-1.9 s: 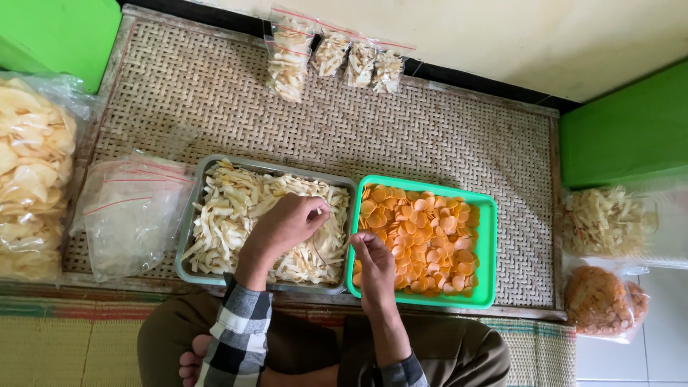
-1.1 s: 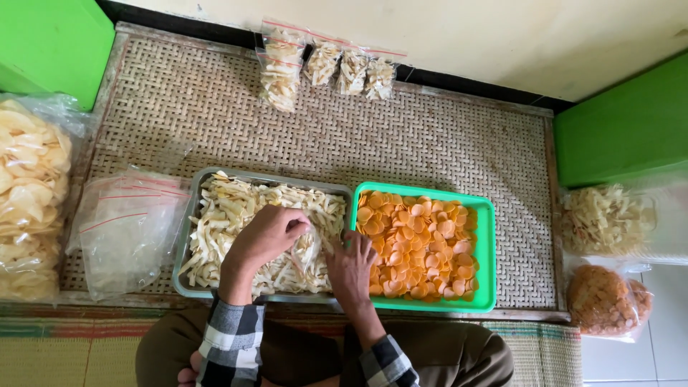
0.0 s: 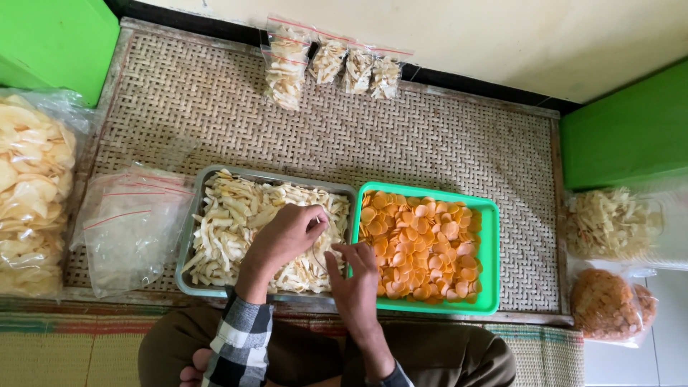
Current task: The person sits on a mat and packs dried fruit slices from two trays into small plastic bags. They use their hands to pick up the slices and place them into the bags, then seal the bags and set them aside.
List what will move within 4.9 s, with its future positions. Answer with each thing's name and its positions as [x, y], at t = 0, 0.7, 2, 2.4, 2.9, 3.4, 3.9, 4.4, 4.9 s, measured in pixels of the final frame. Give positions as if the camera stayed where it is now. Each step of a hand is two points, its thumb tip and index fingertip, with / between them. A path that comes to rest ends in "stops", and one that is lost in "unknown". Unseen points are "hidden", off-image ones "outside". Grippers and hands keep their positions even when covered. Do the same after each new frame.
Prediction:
small clear zip bag with red seal, partly filled with pale slices: [326, 239] [314, 241] [331, 231] [332, 222] [332, 224] [329, 219] [326, 222] stops
left hand: [326, 228]/[326, 229] [313, 221]/[312, 226] [327, 227]/[325, 230] [323, 214]/[327, 216] [324, 221]/[328, 213] [322, 205]/[325, 207] [317, 205]/[313, 221] [318, 208]/[318, 219] [315, 205]/[317, 217]
right hand: [328, 256]/[333, 247] [335, 250]/[344, 250] [326, 253]/[329, 249] [350, 260]/[354, 259] [348, 265]/[334, 251] [332, 252]/[334, 246] [340, 266]/[343, 265] [342, 234]/[342, 234] [334, 227]/[334, 228]

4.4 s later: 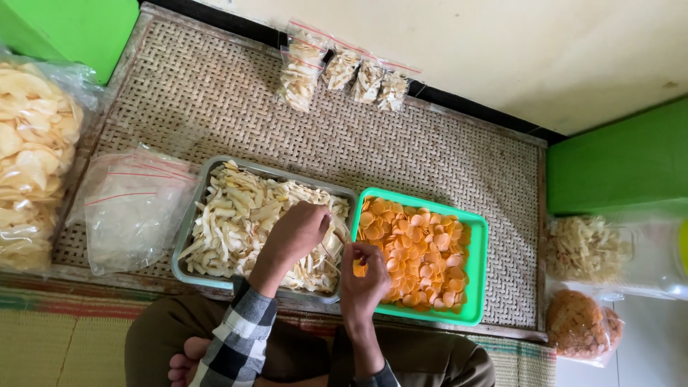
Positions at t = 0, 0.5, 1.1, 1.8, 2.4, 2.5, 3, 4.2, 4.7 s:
left hand: [328, 220]/[327, 231] [325, 217]/[325, 229] [322, 219]/[319, 226] [334, 218]/[333, 216] [334, 213]/[335, 214] [333, 215]/[334, 218] [343, 233]/[345, 238] [332, 223]/[334, 223] [334, 220]/[336, 219]
right hand: [351, 248]/[351, 248] [340, 240]/[340, 242] [330, 247]/[331, 241] [355, 261]/[353, 256] [330, 260]/[333, 267] [329, 266]/[332, 263] [338, 251]/[345, 248] [320, 271]/[322, 268] [335, 274]/[333, 276]

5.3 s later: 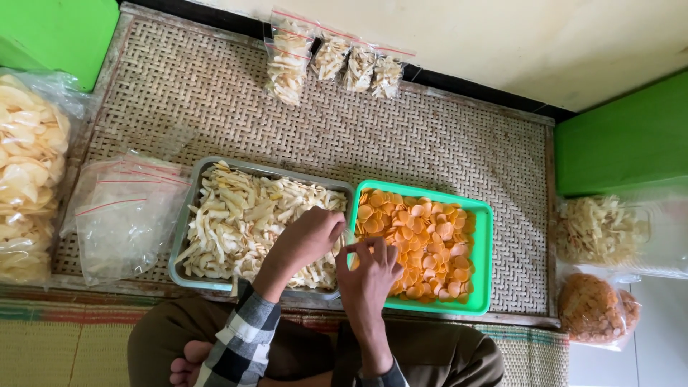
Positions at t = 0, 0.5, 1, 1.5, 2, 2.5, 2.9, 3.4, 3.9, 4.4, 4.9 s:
small clear zip bag with red seal, partly filled with pale slices: [341, 241] [330, 238] [334, 231] [330, 230] [325, 230] [328, 229] [330, 227] [324, 232] [322, 239] [335, 234] [330, 230]
left hand: [338, 230]/[335, 240] [327, 216]/[326, 226] [328, 218]/[329, 223] [329, 215]/[332, 215] [318, 217]/[328, 210] [318, 219]/[328, 215] [320, 218]/[329, 214] [320, 211]/[318, 221] [323, 220]/[321, 231] [335, 216]/[333, 228] [330, 210]/[331, 220]
right hand: [345, 250]/[350, 253] [321, 267]/[329, 243] [327, 257]/[324, 246] [353, 247]/[355, 236] [337, 236]/[338, 237] [351, 229]/[345, 232] [328, 239]/[330, 242] [336, 252]/[336, 242] [326, 256]/[334, 246] [358, 234]/[353, 240] [343, 229]/[335, 230]

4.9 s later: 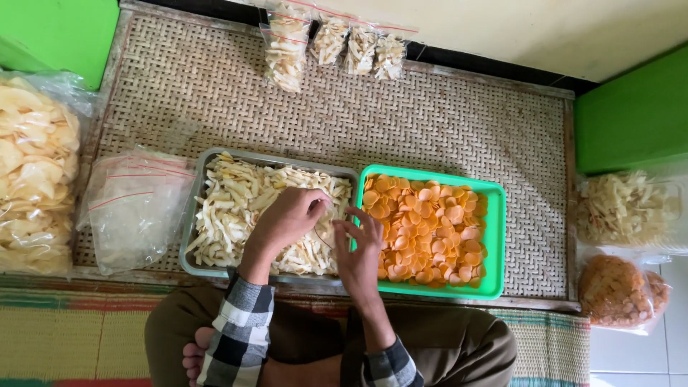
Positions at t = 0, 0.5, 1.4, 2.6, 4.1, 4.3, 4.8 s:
small clear zip bag with red seal, partly filled with pale slices: [326, 225] [307, 220] [329, 230] [317, 225] stops
left hand: [324, 205]/[327, 214] [307, 198]/[307, 203] [331, 217]/[332, 223] [317, 206]/[317, 214] [314, 208]/[316, 210] [316, 207]/[317, 213] [318, 207]/[320, 214]
right hand: [341, 224]/[333, 224] [347, 242]/[348, 234] [336, 242]/[335, 243] [328, 246]/[332, 244] [333, 247]/[336, 238] [334, 246]/[338, 245] [335, 243]/[335, 246]

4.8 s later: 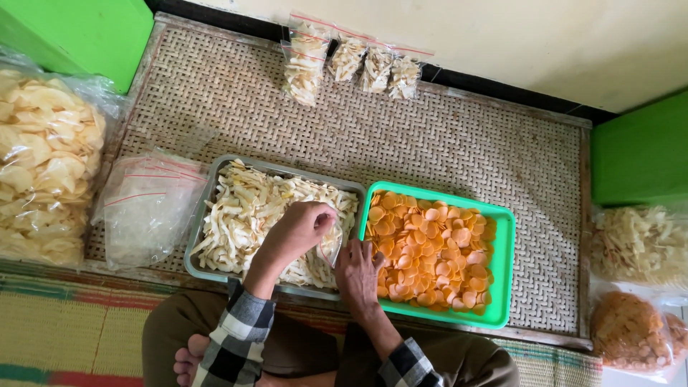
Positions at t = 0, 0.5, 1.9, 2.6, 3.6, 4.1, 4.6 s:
small clear zip bag with red seal, partly filled with pale slices: [330, 241] [337, 242] [343, 242] [333, 229] [333, 230] [344, 241] [341, 240]
left hand: [331, 220]/[333, 228] [335, 225]/[336, 229] [344, 228]/[343, 222] [330, 217]/[335, 204] [333, 216]/[335, 217] [346, 227]/[348, 229] [344, 228]/[348, 224]
right hand: [344, 257]/[344, 260] [361, 253]/[361, 257] [336, 267]/[337, 259] [338, 256]/[342, 249] [346, 245]/[345, 244] [368, 245]/[375, 238] [374, 234]/[369, 231]

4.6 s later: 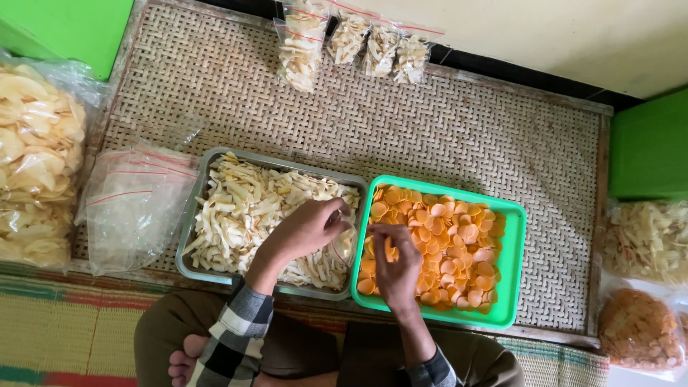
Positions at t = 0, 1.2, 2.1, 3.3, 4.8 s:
small clear zip bag with red seal, partly filled with pale slices: [342, 239] [324, 224] [336, 227] stops
left hand: [345, 226]/[349, 222] [324, 201]/[325, 204] [336, 212]/[335, 219] [329, 205]/[332, 207] [325, 206]/[331, 209]
right hand: [377, 233]/[371, 229] [342, 242]/[344, 245] [338, 233]/[341, 236] [364, 248]/[363, 243] [331, 257]/[339, 256]

